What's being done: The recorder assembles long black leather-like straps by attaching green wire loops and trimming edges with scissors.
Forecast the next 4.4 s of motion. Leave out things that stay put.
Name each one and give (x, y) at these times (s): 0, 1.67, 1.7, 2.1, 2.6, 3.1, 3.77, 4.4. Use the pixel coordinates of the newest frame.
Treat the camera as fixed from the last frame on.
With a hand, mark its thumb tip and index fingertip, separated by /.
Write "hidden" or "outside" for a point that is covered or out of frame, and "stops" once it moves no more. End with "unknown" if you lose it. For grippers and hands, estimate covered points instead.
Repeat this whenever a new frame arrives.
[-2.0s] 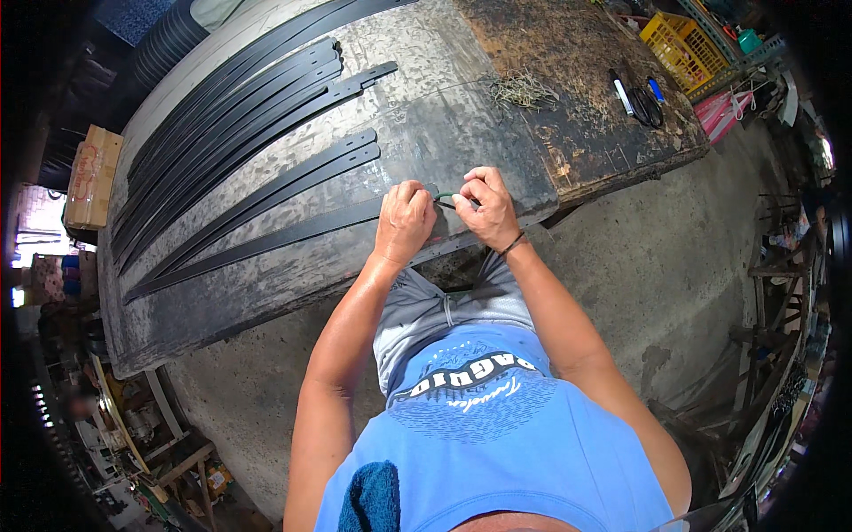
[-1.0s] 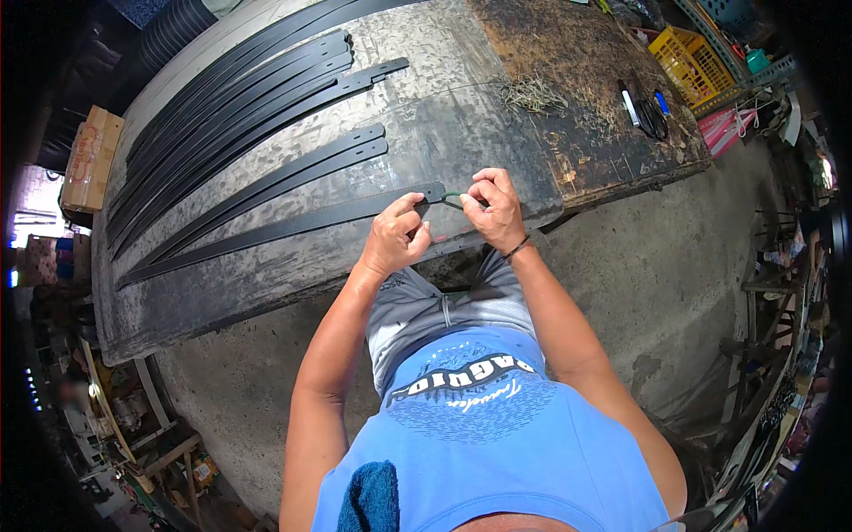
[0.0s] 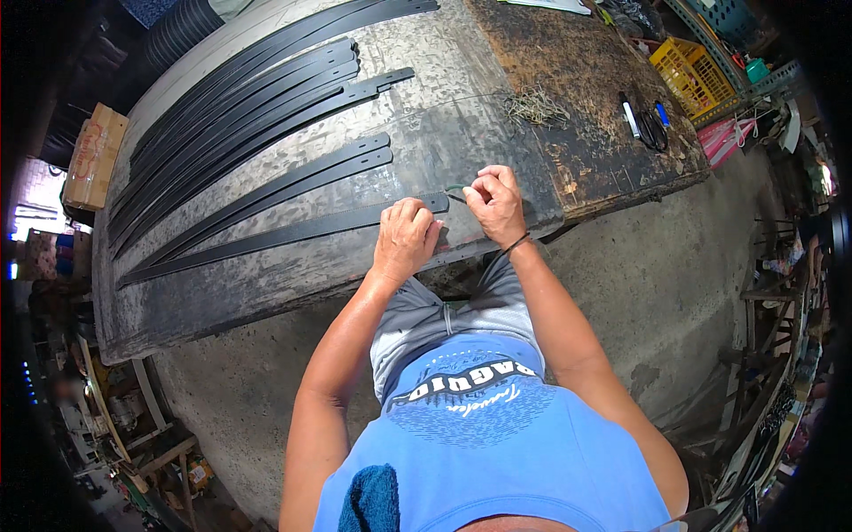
small green wire-like tool: (461, 188) (459, 189) (459, 189) (476, 175) (461, 187) (459, 190) (482, 171) (481, 173)
left hand: (438, 225)/(429, 221) (438, 226)/(431, 220) (438, 225)/(431, 220) (441, 215)/(442, 194) (439, 213)/(425, 194) unknown
right hand: (466, 191)/(473, 189) (464, 194)/(470, 190) (464, 194)/(470, 190) (481, 179)/(487, 182) (466, 194)/(473, 191) (465, 198)/(470, 193) (485, 178)/(492, 182) (488, 180)/(493, 184)

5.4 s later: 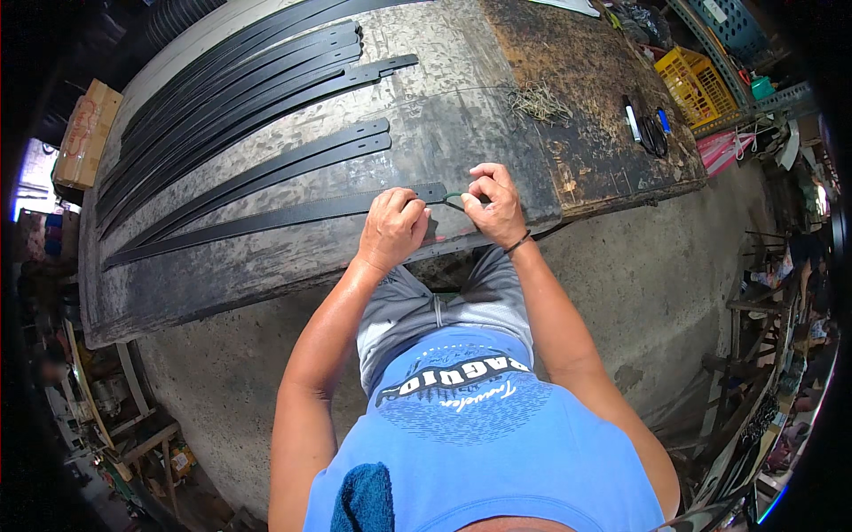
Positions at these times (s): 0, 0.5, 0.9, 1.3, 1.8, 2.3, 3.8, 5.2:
long black strap: (268, 219) (267, 221) (264, 221) (261, 222) (244, 218) (228, 206) (247, 195) (247, 195)
long black strap: (232, 140) (232, 140) (232, 140) (232, 140) (232, 140) (232, 140) (156, 170) (265, 228)
small green wire-like tool: (459, 194) (525, 150) (526, 152) (523, 150) (529, 151) (541, 154) (379, 263) (659, 259)
left hand: (425, 212)/(419, 208) (423, 205)/(419, 185) (418, 200)/(413, 176) (424, 197)/(429, 168) (422, 191)/(415, 169) (403, 165)/(400, 130) (183, 140)/(179, 119) (419, 194)/(419, 178)
right hand: (466, 197)/(473, 195) (534, 156)/(533, 162) (534, 160)/(532, 164) (533, 159)/(531, 165) (540, 160)/(537, 159) (546, 157)/(542, 157) (392, 251)/(390, 256) (660, 265)/(659, 260)

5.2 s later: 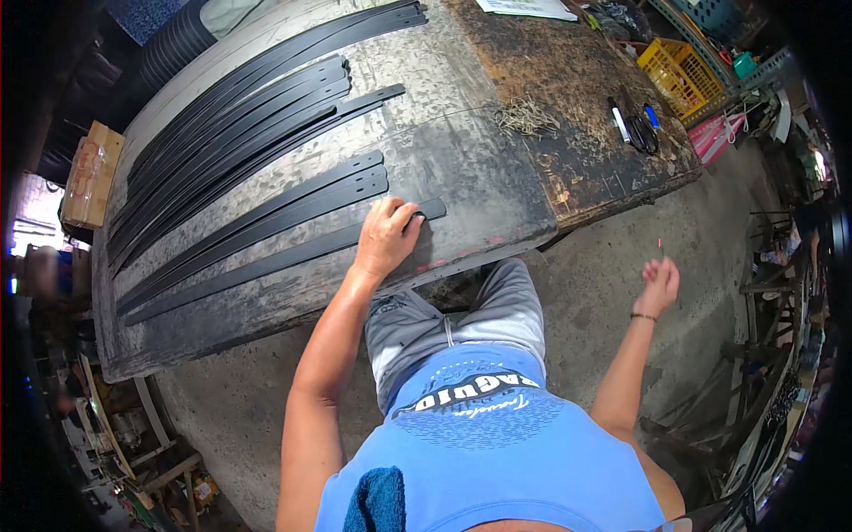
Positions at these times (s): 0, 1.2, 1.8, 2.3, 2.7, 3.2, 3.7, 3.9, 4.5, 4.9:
small green wire-like tool: (660, 255) (450, 195) (469, 179) (466, 184) (450, 195) (448, 196) (450, 194) (469, 178) (454, 196) (451, 198)
left hand: (416, 221)/(414, 206) (425, 201)/(423, 201) (464, 258)/(457, 249) (425, 209)/(414, 208) (427, 210)/(415, 205) (427, 210)/(417, 205) (427, 209)/(419, 199) (428, 209)/(428, 197) (428, 217)/(419, 212) (429, 216)/(419, 213)
right hand: (662, 261)/(661, 257) (457, 199)/(464, 196) (477, 186)/(484, 191) (474, 190)/(480, 194) (460, 197)/(465, 196) (459, 200)/(464, 197) (461, 197)/(466, 195) (475, 186)/(482, 190) (461, 200)/(466, 200) (458, 203)/(464, 199)

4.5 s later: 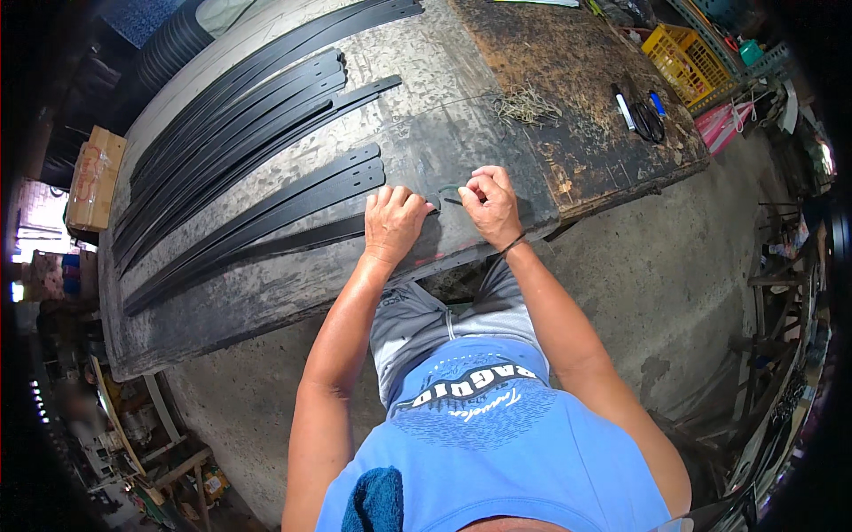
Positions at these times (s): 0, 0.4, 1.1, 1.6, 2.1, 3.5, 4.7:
small green wire-like tool: (455, 188) (453, 190) (453, 189) (453, 189) (471, 174) (454, 206) (454, 207)
right hand: (463, 191)/(468, 191) (460, 195)/(466, 191) (460, 195)/(465, 190) (459, 195)/(465, 190) (480, 180)/(485, 182) (463, 210)/(471, 208) (461, 211)/(468, 207)

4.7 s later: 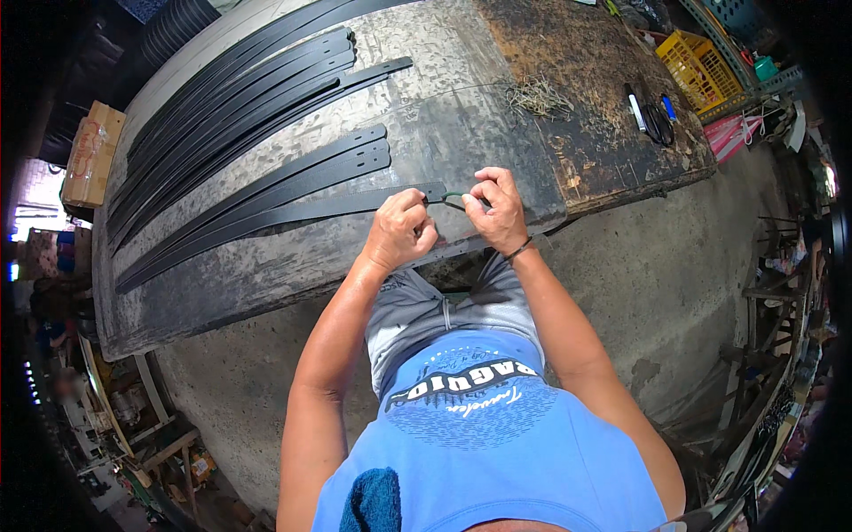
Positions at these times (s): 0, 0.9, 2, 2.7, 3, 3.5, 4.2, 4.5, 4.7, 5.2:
long black strap: (270, 217) (271, 216) (270, 215) (262, 233) (267, 228) (262, 228) (260, 228) (262, 232) stops
small green wire-like tool: (459, 194) (467, 186) (462, 188) (484, 161) (474, 169) (483, 156) (491, 154) (511, 156) (633, 170) (642, 189)
left hand: (428, 220)/(420, 221) (435, 223)/(436, 206) (437, 223)/(434, 206) (435, 203)/(430, 179) (433, 201)/(416, 182) (408, 193)/(404, 165) (399, 192)/(409, 168) (418, 206)/(424, 179) (416, 205)/(420, 179) (431, 203)/(420, 180)
right hand: (466, 198)/(474, 195) (476, 192)/(482, 192) (473, 191)/(480, 191) (500, 169)/(501, 174) (485, 175)/(491, 178) (493, 166)/(491, 173) (500, 166)/(496, 170) (520, 166)/(515, 172) (609, 172)/(605, 174) (647, 198)/(643, 197)

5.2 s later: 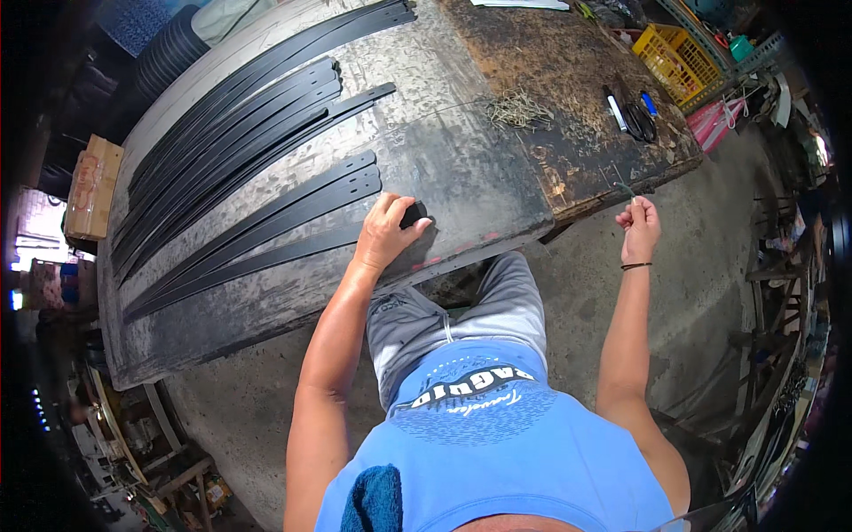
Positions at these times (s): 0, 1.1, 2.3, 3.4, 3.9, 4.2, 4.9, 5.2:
black scissors: (635, 117) (635, 117) (640, 118) (452, 266) (455, 268) (458, 269) (468, 272) (465, 272)
left hand: (425, 223)/(412, 201) (445, 286)/(457, 237) (441, 235)/(432, 209) (436, 241)/(427, 217) (440, 245)/(428, 219) stops
right hand: (636, 198)/(632, 197) (614, 159)/(623, 164) (645, 127)/(651, 126) (450, 287)/(460, 265) (455, 290)/(464, 263) (457, 291)/(468, 266) stops

